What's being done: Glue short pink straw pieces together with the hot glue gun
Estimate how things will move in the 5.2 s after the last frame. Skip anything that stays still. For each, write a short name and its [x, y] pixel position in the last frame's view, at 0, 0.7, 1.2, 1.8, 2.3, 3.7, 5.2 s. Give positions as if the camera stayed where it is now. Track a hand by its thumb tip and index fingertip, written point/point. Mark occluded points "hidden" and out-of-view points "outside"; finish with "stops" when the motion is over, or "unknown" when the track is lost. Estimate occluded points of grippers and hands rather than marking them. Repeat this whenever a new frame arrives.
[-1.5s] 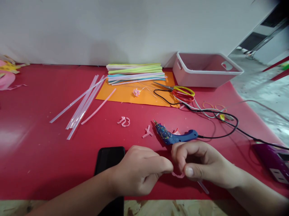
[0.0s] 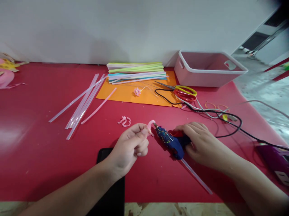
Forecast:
blue hot glue gun: [173, 142] [191, 154] [190, 155] [193, 151] [193, 155] [197, 154] [197, 158]
short curved pink straw piece: [150, 124] [153, 127] [152, 127] [156, 131] [157, 128] [157, 131] [160, 132]
left hand: [151, 129]/[145, 135] [150, 131]/[149, 139] [149, 136]/[148, 143] [152, 135]/[153, 139] [151, 134]/[153, 138] [152, 135]/[153, 140] [154, 136]/[155, 140]
right hand: [189, 142]/[175, 133] [183, 153]/[178, 142] [181, 154]/[176, 143] [185, 150]/[179, 141] [183, 152]/[178, 143] [186, 146]/[181, 142] [186, 151]/[180, 146]

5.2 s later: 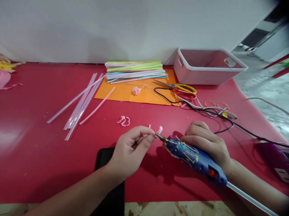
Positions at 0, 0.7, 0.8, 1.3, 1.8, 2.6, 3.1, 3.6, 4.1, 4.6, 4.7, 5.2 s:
blue hot glue gun: [197, 158] [201, 163] [202, 164] [201, 162] [201, 163] [209, 160] [202, 153] [200, 161] [205, 166] [208, 168] [209, 168] [213, 170]
short curved pink straw piece: [160, 131] [163, 138] [164, 139] [160, 136] [161, 138] [163, 141] [161, 141] [162, 134] [165, 143] [166, 147] [167, 148] [168, 151]
left hand: [153, 136]/[155, 139] [156, 140]/[157, 146] [156, 141]/[159, 146] [151, 137]/[156, 141] [150, 137]/[156, 143] [152, 140]/[158, 147] [151, 139]/[156, 147] [154, 141]/[157, 144] [154, 143]/[159, 148] [151, 145]/[160, 153] [151, 146]/[160, 154] [154, 146]/[160, 156]
right hand: [186, 150]/[180, 145] [186, 153]/[180, 150] [188, 153]/[181, 150] [187, 154]/[180, 149] [186, 155]/[180, 150] [191, 157]/[188, 156] [186, 150]/[186, 147] [185, 154]/[180, 149] [186, 157]/[181, 154] [189, 158]/[185, 156] [188, 158]/[184, 157] [191, 159]/[186, 159]

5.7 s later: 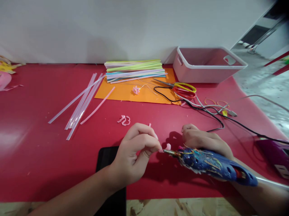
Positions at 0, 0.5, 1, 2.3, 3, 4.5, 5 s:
blue hot glue gun: [214, 166] [210, 158] [197, 155] [172, 136] stops
short curved pink straw piece: [168, 148] [167, 151] [158, 137] [175, 162] [175, 165] [164, 137] [153, 125]
left hand: [154, 144]/[160, 152] [154, 146]/[159, 153] [153, 140]/[154, 146] [168, 156]/[173, 154] [170, 159]/[170, 165] [157, 137]/[155, 143] [149, 127]/[145, 134]
right hand: [193, 157]/[189, 156] [192, 154]/[185, 151] [184, 147]/[180, 145] [177, 167]/[180, 166] [180, 170]/[177, 169] [195, 134]/[181, 122] [189, 138]/[177, 128]

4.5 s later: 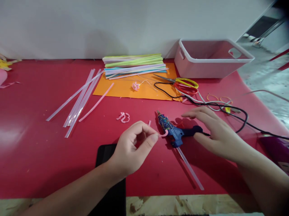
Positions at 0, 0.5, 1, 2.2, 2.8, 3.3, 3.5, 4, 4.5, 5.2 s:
blue hot glue gun: [174, 133] [173, 133] [192, 156] [208, 150] [208, 150] [208, 148] [209, 148] [210, 149] [212, 151] [218, 152]
short curved pink straw piece: [164, 134] [152, 122] [154, 123] [163, 137] [164, 137] [163, 137] [163, 138] [164, 141] [165, 145] [165, 151]
left hand: [157, 135]/[154, 140] [148, 124]/[144, 132] [147, 124]/[146, 130] [154, 134]/[156, 139] [154, 134]/[157, 141] [152, 135]/[157, 141] [152, 136]/[157, 142] [153, 136]/[157, 144] [156, 139]/[157, 147] [160, 143]/[157, 151]
right hand: [196, 131]/[182, 118] [189, 135]/[178, 125] [188, 148]/[183, 144] [192, 152]/[188, 147] [192, 151]/[190, 148] [191, 150]/[187, 148] [192, 150]/[187, 147] [191, 152]/[189, 148] [191, 154]/[189, 150] [195, 158]/[194, 154]

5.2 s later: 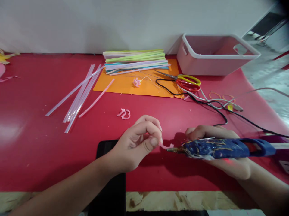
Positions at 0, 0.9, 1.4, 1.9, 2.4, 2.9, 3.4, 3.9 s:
blue hot glue gun: [224, 148] [226, 154] [224, 149] [201, 153] [204, 151] [206, 151] [208, 151] [209, 155]
short curved pink straw piece: [167, 147] [169, 159] [163, 129] [159, 123] [161, 123] [159, 121] [159, 123] [162, 125]
left hand: [162, 139]/[159, 147] [171, 148]/[163, 158] [158, 128]/[153, 137] [151, 123]/[148, 131] [159, 129]/[155, 131] [160, 130]/[156, 131] [155, 131]/[157, 132] [157, 132]/[158, 133]
right hand: [197, 155]/[196, 150] [197, 160]/[200, 156] [194, 141]/[197, 139] [189, 143]/[184, 140] [191, 138]/[188, 138] [191, 138]/[190, 140] stops

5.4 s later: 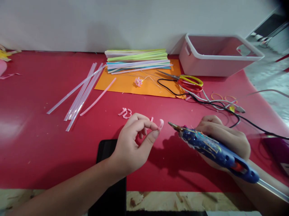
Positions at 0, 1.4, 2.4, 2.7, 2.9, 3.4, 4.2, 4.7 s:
blue hot glue gun: [216, 152] [212, 145] [208, 147] [204, 144] [208, 142] [203, 153] [206, 144] [204, 150]
right hand: [194, 140]/[195, 140] [192, 138]/[193, 137] [193, 143]/[190, 135] [190, 140]/[189, 134] [191, 137]/[192, 134] [192, 141]/[186, 140] [192, 136]/[190, 134] [193, 137]/[188, 137]

